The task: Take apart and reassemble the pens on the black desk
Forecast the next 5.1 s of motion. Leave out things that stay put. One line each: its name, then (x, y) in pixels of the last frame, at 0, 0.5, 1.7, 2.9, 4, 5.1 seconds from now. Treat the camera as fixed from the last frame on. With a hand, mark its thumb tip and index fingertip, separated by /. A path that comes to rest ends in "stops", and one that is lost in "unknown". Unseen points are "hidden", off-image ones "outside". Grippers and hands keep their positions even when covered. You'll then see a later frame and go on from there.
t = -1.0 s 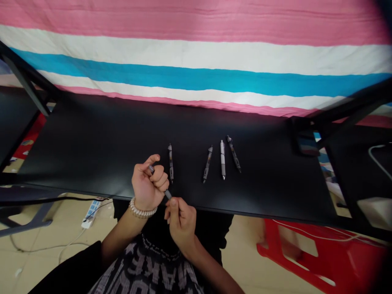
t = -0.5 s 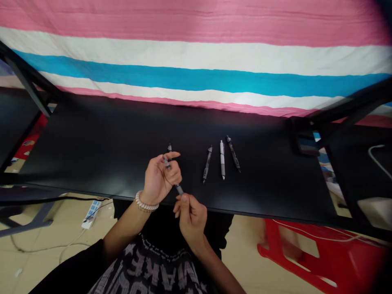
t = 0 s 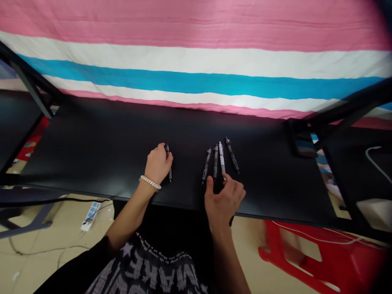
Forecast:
black patterned pen: (169, 163) (171, 172) (168, 172) (165, 177) (198, 165) (213, 154)
left hand: (169, 153)/(168, 146) (172, 158)/(170, 154) (164, 157)/(161, 158) (156, 157)/(159, 158) (204, 192)/(208, 165) (239, 184)/(242, 162)
right hand: (212, 177)/(221, 174) (177, 185)/(169, 186) (179, 189)/(174, 184) (173, 187)/(168, 189) unknown

